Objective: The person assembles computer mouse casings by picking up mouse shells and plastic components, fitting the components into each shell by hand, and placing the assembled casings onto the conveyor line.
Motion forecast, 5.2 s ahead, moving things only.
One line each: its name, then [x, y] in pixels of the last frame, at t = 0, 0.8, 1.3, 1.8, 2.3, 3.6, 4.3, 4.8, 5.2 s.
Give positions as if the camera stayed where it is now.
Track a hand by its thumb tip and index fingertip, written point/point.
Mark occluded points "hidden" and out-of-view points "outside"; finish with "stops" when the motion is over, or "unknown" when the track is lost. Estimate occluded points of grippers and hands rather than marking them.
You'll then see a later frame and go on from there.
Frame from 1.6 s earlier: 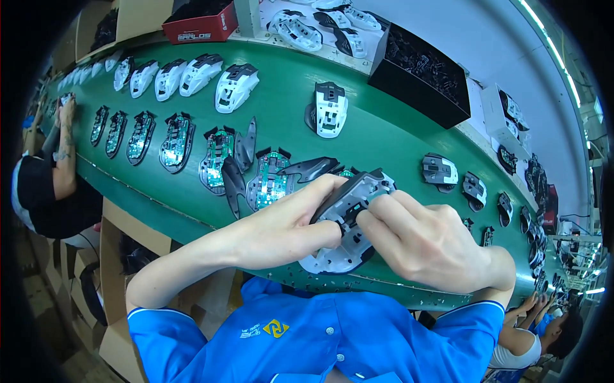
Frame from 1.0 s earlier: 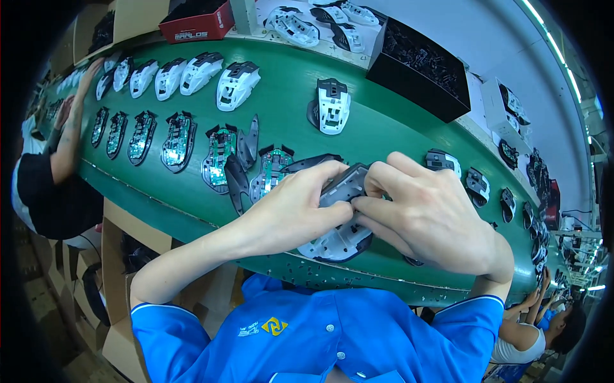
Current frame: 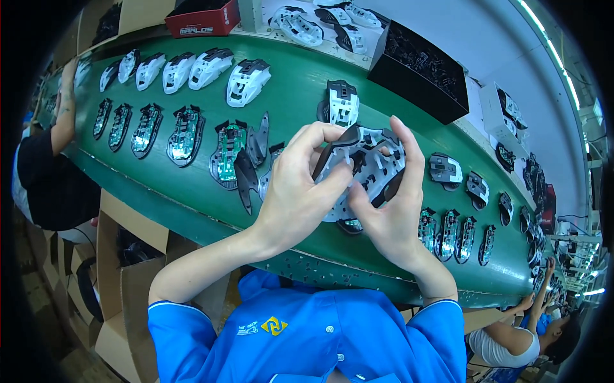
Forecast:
white and black mouse shell: [359, 174] [362, 175] [412, 143] stops
white and black mouse shell: [342, 104] [342, 104] [338, 107] [358, 94] [318, 92] [260, 147] [250, 130] [252, 158] [264, 164]
curved black side panel: [329, 163] [329, 163] [329, 163] [329, 163] [329, 163] [329, 163] [337, 156] [264, 208] [271, 206]
small black plastic clip: hidden hidden hidden hidden [436, 45] [326, 109] stops
left hand: [346, 163]/[347, 139] [342, 193]/[335, 140] [346, 121]/[312, 89] [347, 115]/[346, 80] [334, 124]/[312, 86] [267, 191]/[262, 142] [252, 211]/[247, 101] [257, 241]/[247, 118] [264, 236]/[247, 134]
right hand: [353, 186]/[395, 120] [363, 188]/[384, 128] [426, 149]/[419, 126] [424, 67]/[417, 59] [436, 54]/[432, 43] [350, 141]/[347, 118] [362, 189]/[355, 160] [303, 219]/[294, 193] [296, 212]/[291, 184]

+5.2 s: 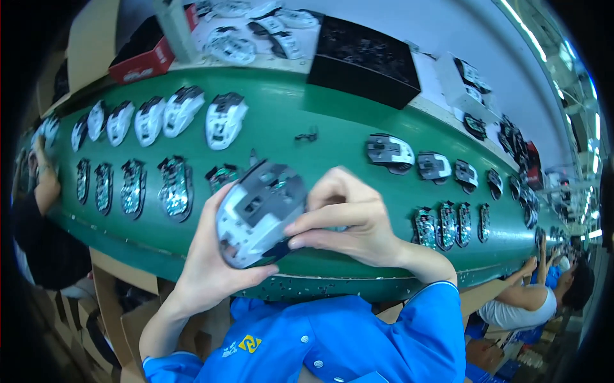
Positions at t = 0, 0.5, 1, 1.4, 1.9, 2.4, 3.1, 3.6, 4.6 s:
white and black mouse shell: [261, 213] [260, 207] [258, 218] [266, 231] [257, 222] [201, 205] [217, 229] [222, 237] [225, 198]
curved black side panel: [277, 251] [274, 244] [274, 253] [281, 264] [270, 247] hidden hidden hidden hidden
small black plastic clip: [306, 137] [306, 137] [306, 137] [306, 137] [306, 137] [318, 136] [232, 229] [237, 224] [238, 184]
left hand: [275, 273]/[236, 183] [275, 263]/[243, 172] [274, 272]/[243, 189] [274, 283]/[250, 197] [264, 266]/[246, 192] [168, 194]/[229, 188] [217, 210]/[244, 195] [226, 232]/[239, 195] [221, 221]/[212, 173]
right hand: [298, 247]/[289, 227] [298, 237]/[290, 213] [293, 248]/[285, 180] [307, 282]/[263, 166] [286, 254]/[265, 169] [320, 131]/[327, 119] [258, 226]/[240, 219] [267, 234]/[245, 222] [243, 206]/[235, 133]

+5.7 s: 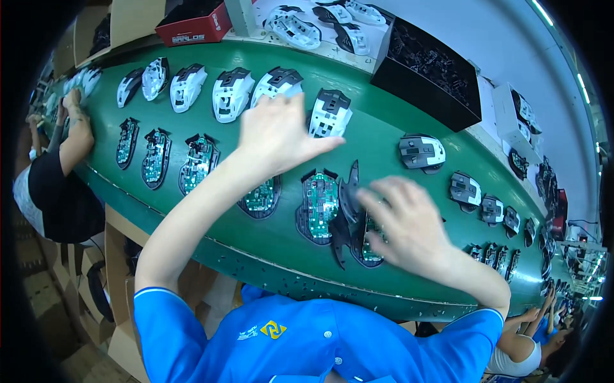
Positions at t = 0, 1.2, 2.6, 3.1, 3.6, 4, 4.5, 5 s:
white and black mouse shell: [330, 115] [324, 203] [315, 213] [215, 160] [210, 126] [247, 214] [217, 198] [220, 193]
curved black side panel: [351, 191] [337, 254] [312, 248] hidden hidden hidden hidden hidden
left hand: [332, 140]/[293, 100] [320, 283]/[311, 138] [302, 266]/[301, 178] [191, 171]/[224, 141] [173, 128]/[230, 124] [178, 211]/[276, 192] [137, 187]/[258, 178] [172, 160]/[249, 170]
right hand: [389, 215]/[372, 184] [387, 222]/[380, 202] [347, 249]/[321, 152] [540, 252]/[560, 232] [401, 369]/[406, 374] [399, 370]/[404, 376] [390, 371]/[405, 370] [407, 342]/[417, 336]

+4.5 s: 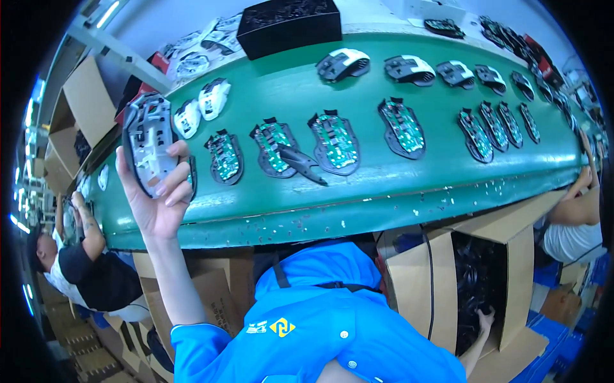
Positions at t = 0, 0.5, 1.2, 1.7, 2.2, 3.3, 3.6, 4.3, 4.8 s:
white and black mouse shell: [151, 142] [164, 149] [148, 138] [160, 125] [160, 126] [132, 219] [116, 243] [109, 217] [100, 205]
bunch of black side panels: hidden hidden hidden hidden [484, 317] [269, 127] [115, 187] [124, 199] [125, 194]
left hand: [117, 152]/[171, 128] [136, 147]/[174, 133] [133, 139]/[164, 141] [144, 128]/[177, 125] [144, 128]/[173, 129] [125, 229]/[133, 214] [113, 246]/[117, 241] [106, 213]/[106, 214] [95, 208]/[97, 204]
right hand: [473, 309]/[490, 302] [480, 273]/[487, 262] [458, 322]/[478, 307] [460, 322]/[474, 310] [481, 320]/[485, 314] [234, 120]/[233, 83] [106, 186]/[105, 180] [106, 201]/[110, 184] [264, 76]/[265, 72]

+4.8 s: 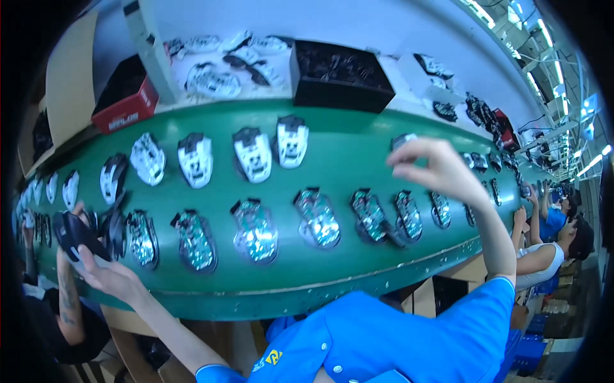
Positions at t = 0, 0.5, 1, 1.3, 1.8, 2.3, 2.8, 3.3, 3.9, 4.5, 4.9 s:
white and black mouse shell: [82, 243] [216, 204] [233, 183] [242, 181] [276, 220] [285, 252] [285, 235] [266, 210] [281, 217] [276, 211] [361, 129]
small black plastic clip: hidden hidden [346, 62] [342, 71] [283, 230] [290, 252] [289, 219] [270, 198] [284, 201] [277, 199] hidden
left hand: [77, 250]/[75, 240] [180, 201]/[223, 185] [196, 175]/[242, 170] [204, 173]/[253, 166] [253, 208]/[305, 212] [274, 231]/[304, 221] [291, 233]/[289, 200] [264, 209]/[255, 181] [278, 242]/[259, 198] [272, 222]/[254, 190] [288, 167]/[266, 130]
right hand: [396, 163]/[390, 155] [353, 86]/[350, 77] [353, 52]/[344, 56] [337, 61]/[326, 72] [308, 223]/[283, 210] [332, 241]/[312, 242] [322, 228]/[300, 221] [296, 227]/[273, 154] [293, 222]/[290, 152] [288, 215]/[285, 154] [376, 143]/[360, 117]

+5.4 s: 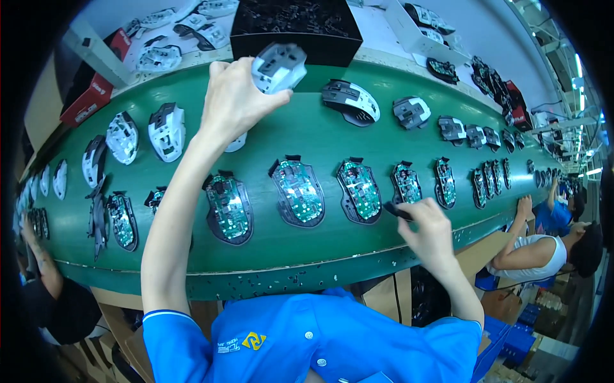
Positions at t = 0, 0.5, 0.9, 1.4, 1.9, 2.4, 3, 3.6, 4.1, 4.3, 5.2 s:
white and black mouse shell: [278, 68] [219, 176] [183, 195] [186, 203] [188, 219] [192, 215] [154, 191] [160, 175] [163, 241] [162, 244] [166, 233]
curved black side panel: [398, 212] [244, 222] [171, 233] [170, 241] [181, 258] [185, 246] hidden hidden hidden hidden hidden
small black plastic clip: hidden hidden hidden hidden hidden hidden [321, 12] [308, 4] [160, 245] [161, 251] [167, 235]
left hand: [281, 98]/[252, 75] [211, 184]/[221, 155] [208, 266]/[171, 155] [216, 265]/[172, 176] [216, 276]/[172, 189] [212, 264]/[175, 191] [123, 197]/[177, 184] [130, 166]/[175, 149] [137, 218]/[187, 197] [138, 227]/[187, 205] [154, 231]/[175, 187]
right hand: [403, 221]/[403, 204] [302, 176]/[282, 162] [223, 191]/[214, 175] [224, 204]/[210, 175] [216, 248]/[196, 138] [210, 243]/[187, 161] [322, 16]/[320, 8] outside [190, 227]/[164, 232] [193, 240]/[166, 243] [198, 237]/[184, 225]

